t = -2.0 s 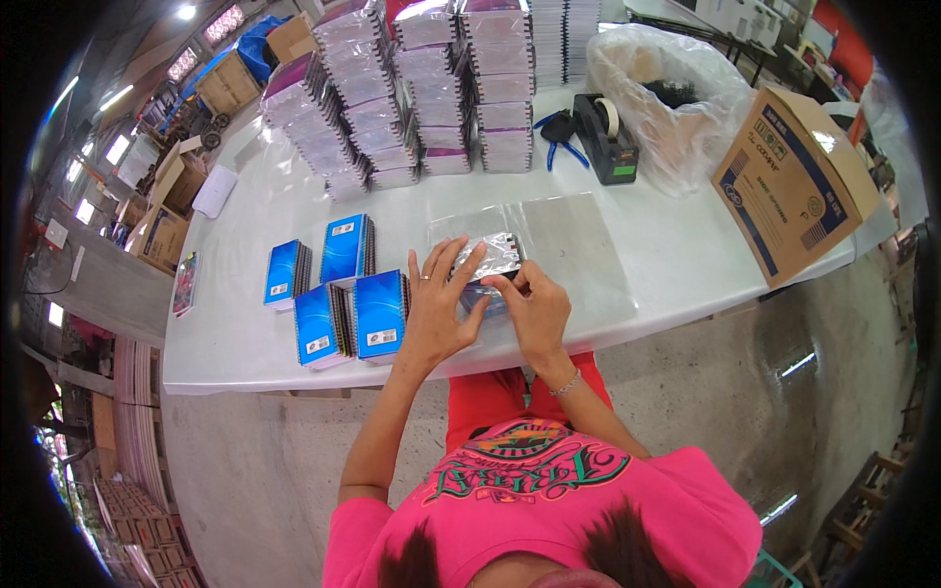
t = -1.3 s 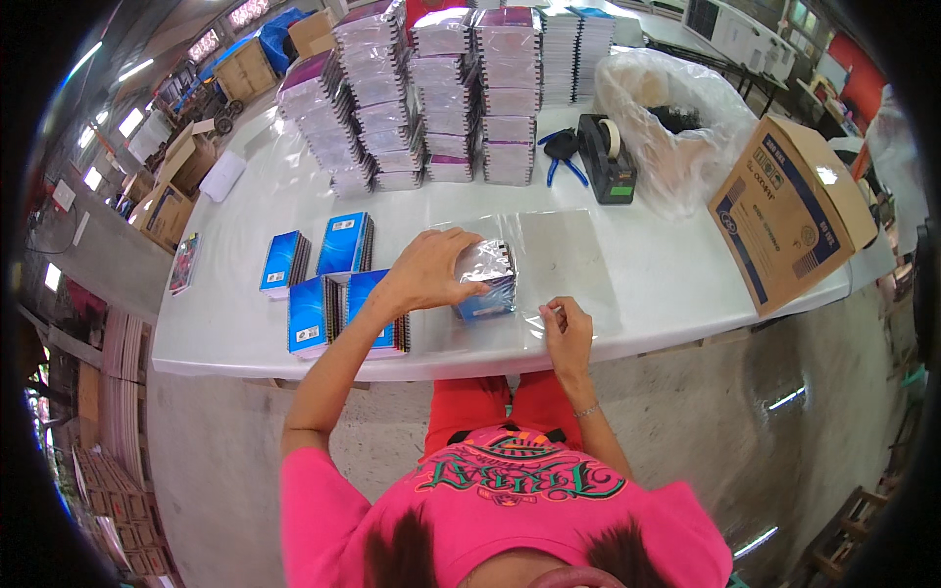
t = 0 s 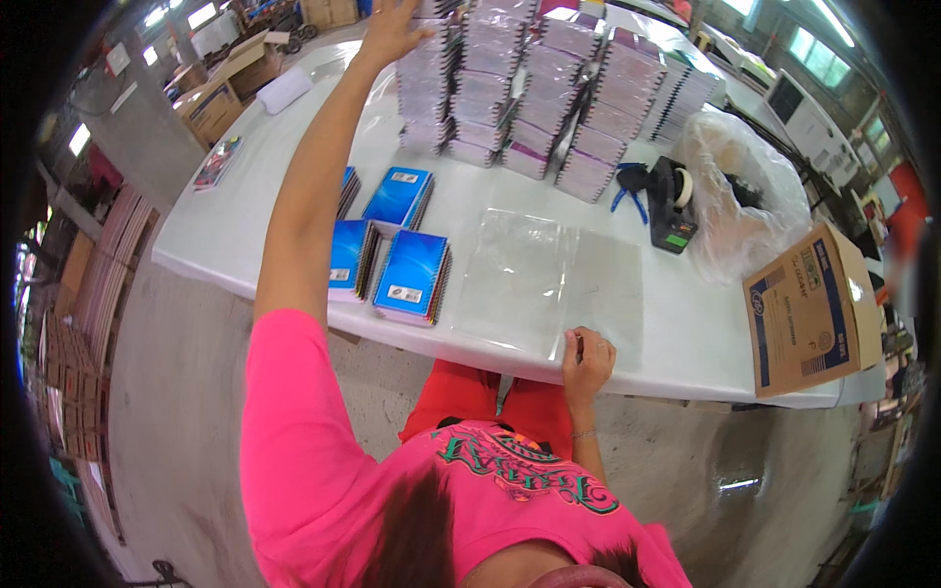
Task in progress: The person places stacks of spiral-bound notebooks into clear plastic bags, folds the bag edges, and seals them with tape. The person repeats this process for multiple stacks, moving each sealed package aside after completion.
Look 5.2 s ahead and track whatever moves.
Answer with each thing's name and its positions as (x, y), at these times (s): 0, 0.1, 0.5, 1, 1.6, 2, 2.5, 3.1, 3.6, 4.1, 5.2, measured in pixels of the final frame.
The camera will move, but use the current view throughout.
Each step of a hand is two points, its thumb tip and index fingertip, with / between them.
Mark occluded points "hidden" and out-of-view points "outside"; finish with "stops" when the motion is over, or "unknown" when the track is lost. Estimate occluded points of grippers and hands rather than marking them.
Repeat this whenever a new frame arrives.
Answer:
stack of blue spiral notebooks: (347, 188) (347, 188) (347, 188) (347, 188) (336, 191) (303, 178) (500, 258) (554, 295) (555, 294) (556, 295) (565, 277)
left hand: (428, 30)/outside (415, 39)/outside (292, 167)/(274, 172) (328, 205)/(325, 202) (337, 200)/(332, 204) (303, 184)/(301, 188) (491, 301)/(461, 228) (533, 315)/(519, 256) (529, 314)/(517, 258) (533, 310)/(522, 256) (553, 262)/(543, 265)
right hand: (572, 333)/(577, 334) (573, 333)/(578, 334) (570, 331)/(576, 331) (575, 334)/(578, 335) (574, 335)/(579, 336) (569, 334)/(574, 333) (529, 307)/(561, 248) (556, 330)/(579, 273) (555, 329)/(580, 276) (558, 322)/(580, 276) (579, 280)/(572, 284)

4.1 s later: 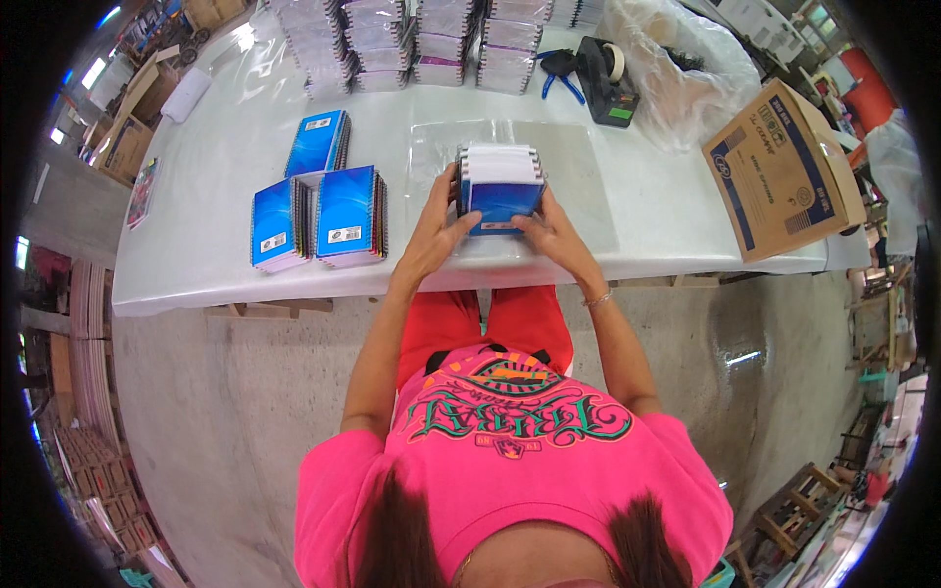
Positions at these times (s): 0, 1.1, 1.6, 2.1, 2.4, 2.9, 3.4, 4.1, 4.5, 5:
left hand: (482, 212)/(456, 162) (492, 161)/(483, 168) (459, 155)/(428, 149) (434, 174)/(412, 152) (434, 172)/(425, 165) (437, 163)/(429, 167) (433, 166)/(430, 159) (436, 155)/(427, 154) (442, 153)/(433, 150) (458, 137)/(450, 150)
right hand: (513, 219)/(524, 167) (523, 170)/(519, 179) (559, 159)/(570, 160) (574, 176)/(601, 164) (580, 181)/(595, 175) (595, 168)/(599, 171) (593, 170)/(594, 172) (578, 170)/(580, 173) (576, 166)/(580, 168) (567, 151)/(572, 161)

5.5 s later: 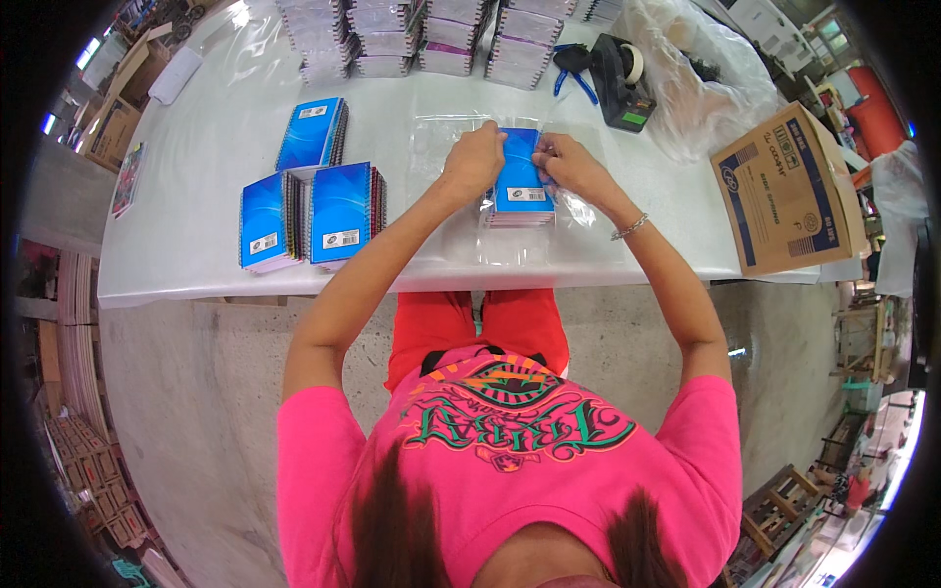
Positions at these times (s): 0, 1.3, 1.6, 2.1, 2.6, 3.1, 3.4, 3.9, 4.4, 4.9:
left hand: (503, 134)/(492, 138) (519, 206)/(515, 139) unknown
right hand: (534, 158)/(537, 163) (529, 154)/(529, 163) (531, 155)/(528, 166) (517, 196)/(513, 148) (599, 109)/(601, 97) (640, 87)/(642, 96) (645, 100)/(644, 102) (594, 127)/(599, 138) (504, 166)/(525, 167) (528, 156)/(544, 139)

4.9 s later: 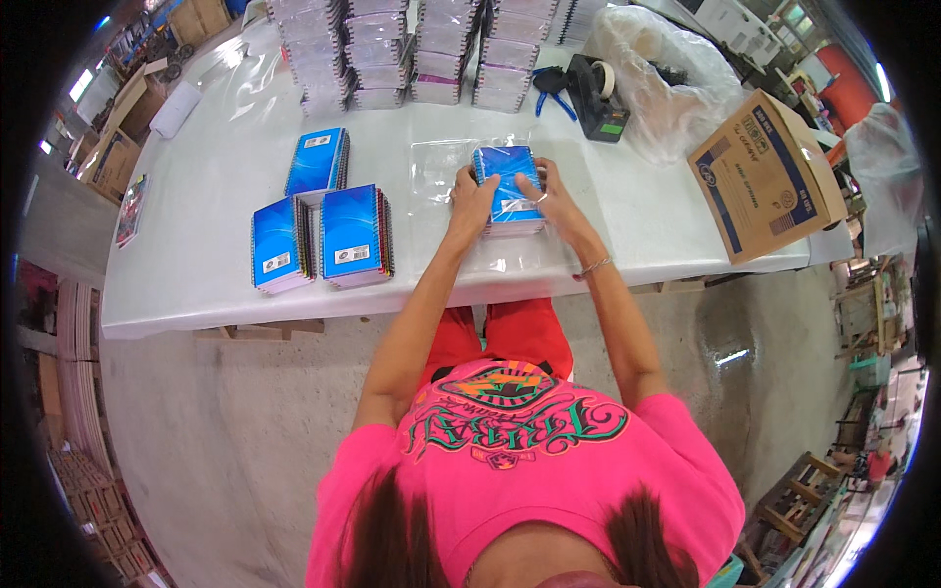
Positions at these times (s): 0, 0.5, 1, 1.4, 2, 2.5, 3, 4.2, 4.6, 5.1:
left hand: (496, 175)/(467, 165) (500, 203)/(469, 130) (497, 165)/(496, 156) (502, 172)/(474, 125) (507, 199)/(485, 165) (493, 179)/(492, 168) (495, 163)/(495, 154) (494, 193)/(498, 187) stops
right hand: (517, 173)/(530, 157) (507, 213)/(541, 143) (548, 162)/(553, 152) (581, 148)/(585, 129) (514, 214)/(531, 165) (517, 182)/(516, 172) (517, 173)/(508, 143) (611, 100)/(614, 106) (619, 130)/(620, 138) (586, 165)/(582, 182)

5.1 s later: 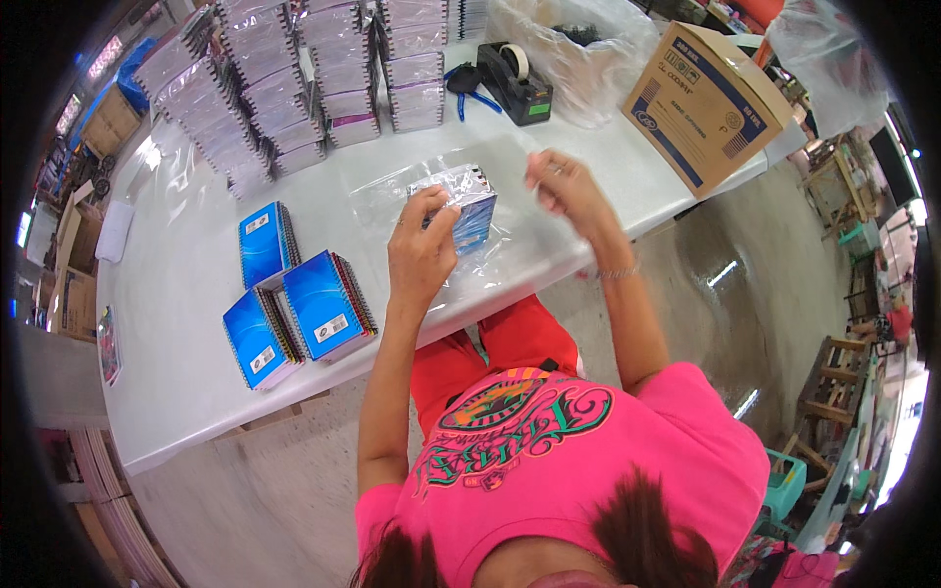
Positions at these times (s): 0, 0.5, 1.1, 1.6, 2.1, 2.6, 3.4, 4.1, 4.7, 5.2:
stack of blue spiral notebooks: (462, 207) (462, 207) (463, 210) (472, 179) (457, 216) (460, 222) (458, 221) (459, 223) (458, 222) (463, 212)
clear plastic wrapping sheet: (462, 207) (462, 207) (463, 209) (486, 179) (458, 213) (461, 211) (456, 217) (457, 218) (458, 221) (462, 212)
left hand: (447, 220)/(455, 212) (447, 224)/(459, 211) (466, 233)/(464, 183) (466, 192)/(412, 127) (466, 240)/(411, 175) (432, 158)/(423, 126) (447, 223)/(424, 193) (433, 177)/(416, 157) (440, 196)/(442, 185) (460, 218)/(459, 203)
right hand: (532, 157)/(533, 174) (471, 198)/(477, 215) (469, 214)/(483, 235) (476, 230)/(466, 206) (480, 231)/(473, 154) (478, 126)/(470, 101) (478, 241)/(478, 177) (465, 176)/(455, 168) (472, 209)/(459, 186) (553, 81)/(551, 83)

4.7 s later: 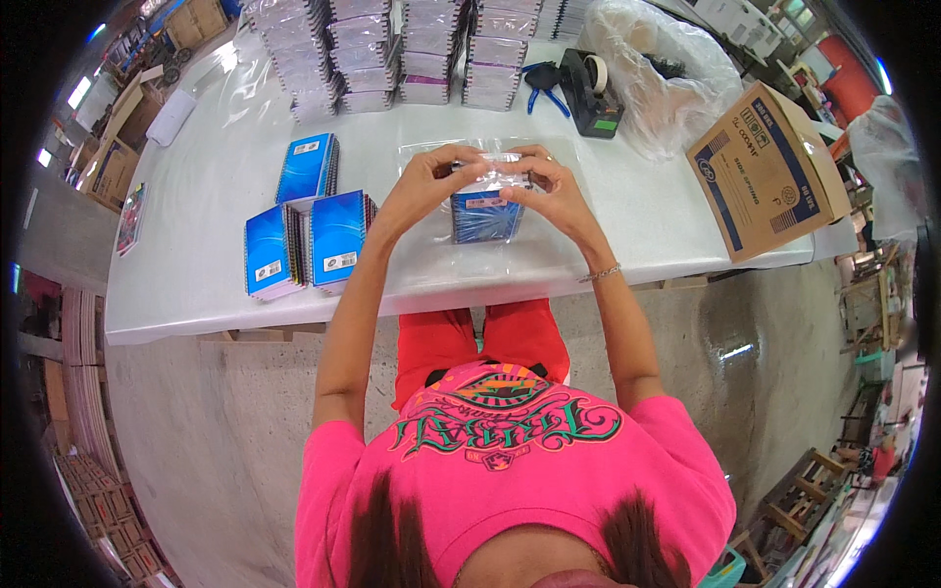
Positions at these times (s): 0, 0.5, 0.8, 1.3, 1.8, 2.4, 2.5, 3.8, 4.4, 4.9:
stack of blue spiral notebooks: (487, 201) (493, 193) (494, 194) (492, 193) (490, 192) (488, 189) (490, 190) (401, 162) (257, 132) (248, 131)
clear plastic wrapping sheet: (487, 201) (493, 194) (495, 194) (493, 193) (492, 193) (489, 190) (492, 191) (403, 161) (257, 132) (248, 131)
left hand: (478, 175)/(484, 165) (490, 200)/(493, 186) (489, 199)/(493, 187) (488, 196)/(488, 190) (484, 202)/(492, 196) (488, 201)/(494, 181) (486, 206)/(499, 176) (396, 188)/(385, 114) (249, 154)/(241, 121) (230, 260)/(247, 266)
right hand: (505, 195)/(499, 170) (621, 102)/(620, 104) (613, 98)/(614, 102) (624, 129)/(627, 137) (513, 190)/(512, 205) (507, 189)/(508, 204) (507, 189)/(510, 205) (470, 172)/(445, 73) (548, 211)/(540, 195) (362, 339)/(341, 295)

